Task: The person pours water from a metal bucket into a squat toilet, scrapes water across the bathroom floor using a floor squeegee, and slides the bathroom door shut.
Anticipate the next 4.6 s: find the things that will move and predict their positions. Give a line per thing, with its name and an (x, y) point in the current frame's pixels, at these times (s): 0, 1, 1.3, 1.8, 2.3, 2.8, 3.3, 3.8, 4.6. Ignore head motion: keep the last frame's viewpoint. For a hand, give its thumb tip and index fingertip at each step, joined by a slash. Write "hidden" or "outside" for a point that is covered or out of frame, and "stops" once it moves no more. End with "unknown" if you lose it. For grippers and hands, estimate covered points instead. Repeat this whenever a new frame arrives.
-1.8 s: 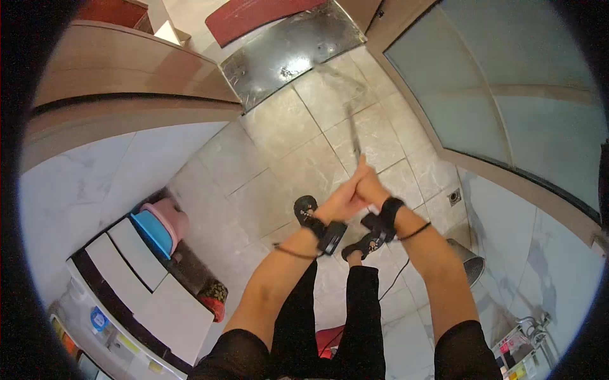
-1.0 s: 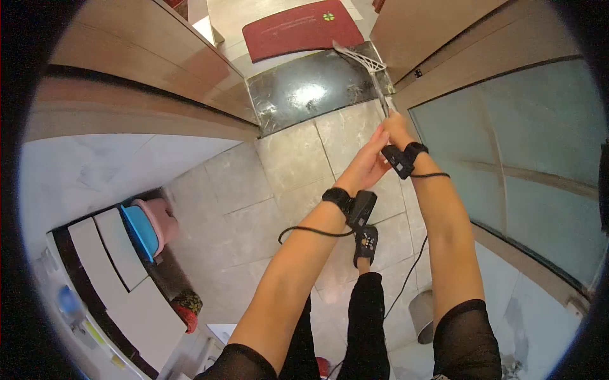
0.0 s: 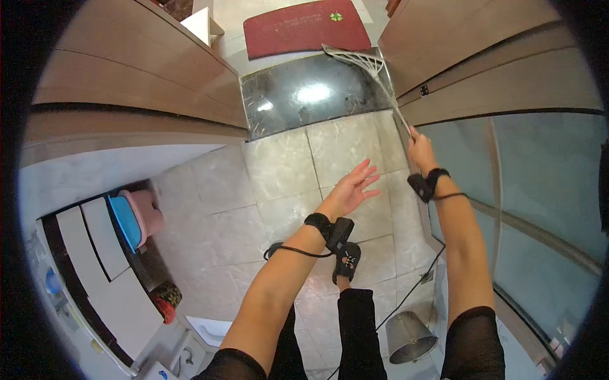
long-handled floor squeegee: (380, 83) (360, 190) (383, 190) (266, 226) (227, 292) (298, 302) (321, 309) (309, 323) (264, 348)
left hand: (366, 169)/(370, 162) (384, 247)/(387, 253) (394, 263)/(389, 251) (312, 310)/(309, 285) (252, 357)/(254, 343) (304, 362)/(314, 336) (318, 360)/(323, 350) (341, 377)/(339, 367) outside
right hand: (412, 141)/(411, 127) (403, 273)/(404, 256) (379, 248)/(373, 250) (309, 291)/(311, 277) (257, 344)/(260, 342) (307, 334)/(310, 334) (318, 345)/(321, 345) (329, 357)/(331, 354) (276, 375)/(279, 374)

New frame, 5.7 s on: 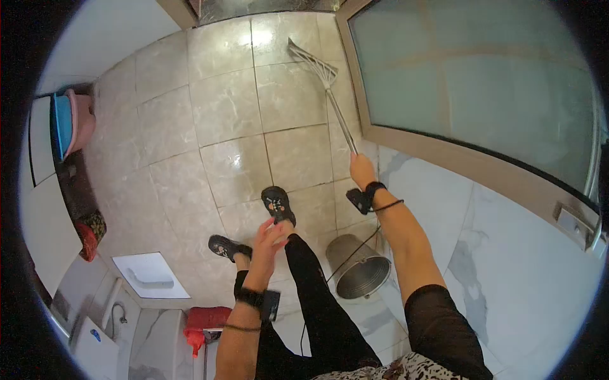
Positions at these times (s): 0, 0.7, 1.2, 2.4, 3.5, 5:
long-handled floor squeegee: (328, 90) (322, 99) (335, 68) (249, 49) (209, 205) (280, 266)
left hand: (276, 231)/(275, 219) (326, 191)/(321, 182) (314, 201)/(311, 192) (248, 192)/(254, 187) (234, 268)/(245, 261) (266, 305)/(272, 299)
right hand: (353, 153)/(356, 161) (347, 164)/(351, 174) (358, 129)/(361, 140) (284, 110)/(291, 110) (243, 273)/(244, 270) (266, 301)/(265, 296)

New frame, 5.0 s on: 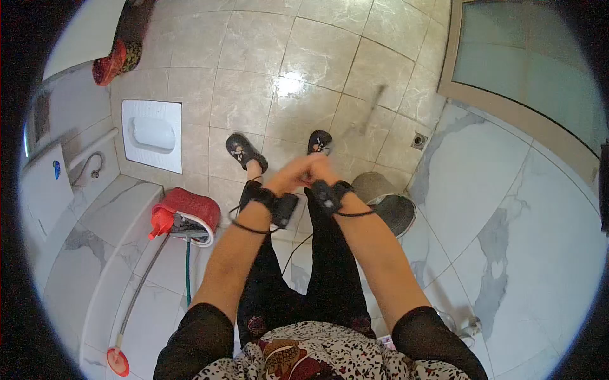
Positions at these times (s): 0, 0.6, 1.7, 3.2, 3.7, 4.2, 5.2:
long-handled floor squeegee: (354, 128) (214, 104) (157, 107) (118, 146) (123, 159) (102, 149) (107, 66)
left hand: (318, 162)/(324, 163) (171, 147)/(185, 152) (150, 161)/(161, 158) (128, 184)/(139, 182) (111, 194)/(122, 192) (102, 183)/(114, 181) (91, 89)/(103, 76)
right hand: (303, 174)/(304, 168) (182, 152)/(187, 155) (164, 170)/(169, 168) (130, 189)/(134, 190) (145, 202)/(145, 193) (124, 181)/(128, 184) (136, 81)/(141, 76)

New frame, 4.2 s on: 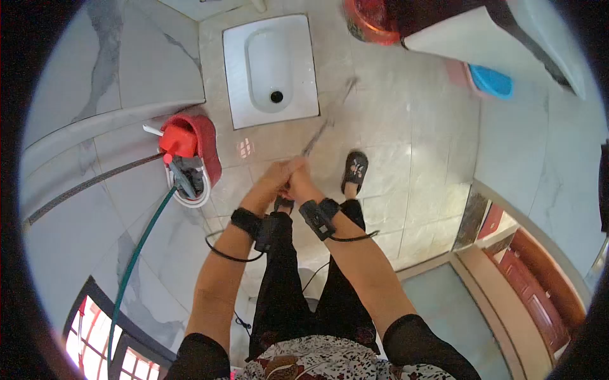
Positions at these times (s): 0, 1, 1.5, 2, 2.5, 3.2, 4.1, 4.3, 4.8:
long-handled floor squeegee: (328, 120) (419, 99) (283, 58) outside (313, 14) (210, 52) (231, 215) (232, 202) (243, 139)
left hand: (299, 162)/(300, 175) (421, 122)/(421, 127) (292, 103)/(300, 107) (290, 106)/(291, 105) (280, 82)/(286, 87) (285, 124)/(291, 124) (252, 196)/(259, 181) (250, 181)/(258, 171) (299, 112)/(300, 113)
right hand: (283, 161)/(278, 167) (392, 143)/(392, 142) (278, 130)/(284, 129) (338, 36)/(341, 34) (338, 45)/(342, 43) (256, 64)/(260, 60) (248, 197)/(251, 194) (244, 184)/(248, 182) (282, 123)/(289, 126)

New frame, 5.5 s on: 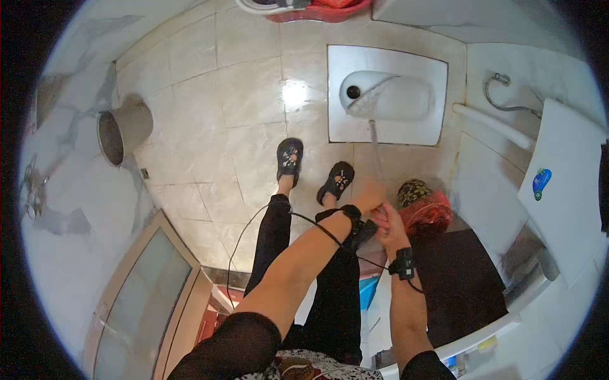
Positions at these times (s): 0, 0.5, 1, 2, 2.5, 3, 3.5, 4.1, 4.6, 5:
long-handled floor squeegee: (372, 122) (261, 132) (344, 160) (316, 154) (246, 203) (280, 220) (245, 253) (268, 176) (307, 163) (338, 176)
left hand: (378, 195)/(374, 191) (301, 162)/(305, 174) (367, 187)/(369, 190) (372, 204)/(377, 200) (300, 215)/(302, 219) (314, 230)/(320, 229) (268, 254)/(272, 254) (331, 192)/(338, 197) (343, 212)/(350, 213) (383, 206)/(390, 217)
right hand: (385, 200)/(381, 210) (305, 186)/(307, 196) (373, 211)/(372, 219) (357, 226)/(360, 232) (288, 233)/(294, 239) (295, 254)/(299, 258) (265, 265)/(272, 268) (319, 213)/(326, 222) (344, 237)/(342, 235) (389, 228)/(390, 239)

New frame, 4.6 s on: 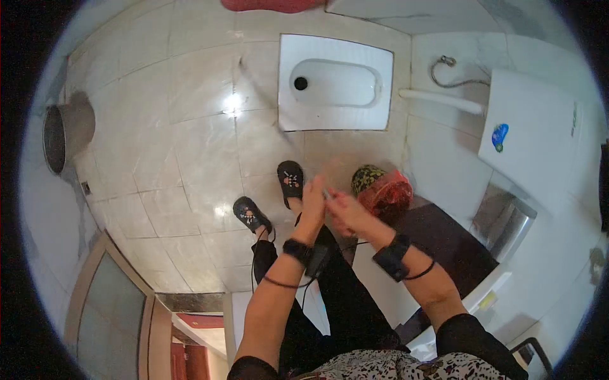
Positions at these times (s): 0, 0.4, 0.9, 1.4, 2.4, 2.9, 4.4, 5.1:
long-handled floor squeegee: (278, 126) (308, 144) (324, 152) (324, 152) (322, 130) (307, 132) (329, 128) (225, 325)
left hand: (320, 177)/(327, 179) (356, 173)/(365, 185) (347, 213)/(348, 218) (310, 200)/(312, 202) (286, 221)/(287, 221) (282, 225)/(283, 225) (288, 227)/(288, 227) (300, 332)/(316, 331)
right hand: (327, 202)/(324, 202) (370, 189)/(372, 202) (354, 234)/(359, 238) (344, 221)/(348, 225) (338, 209)/(342, 215) (328, 211)/(331, 218) (340, 197)/(345, 205) outside/(328, 364)

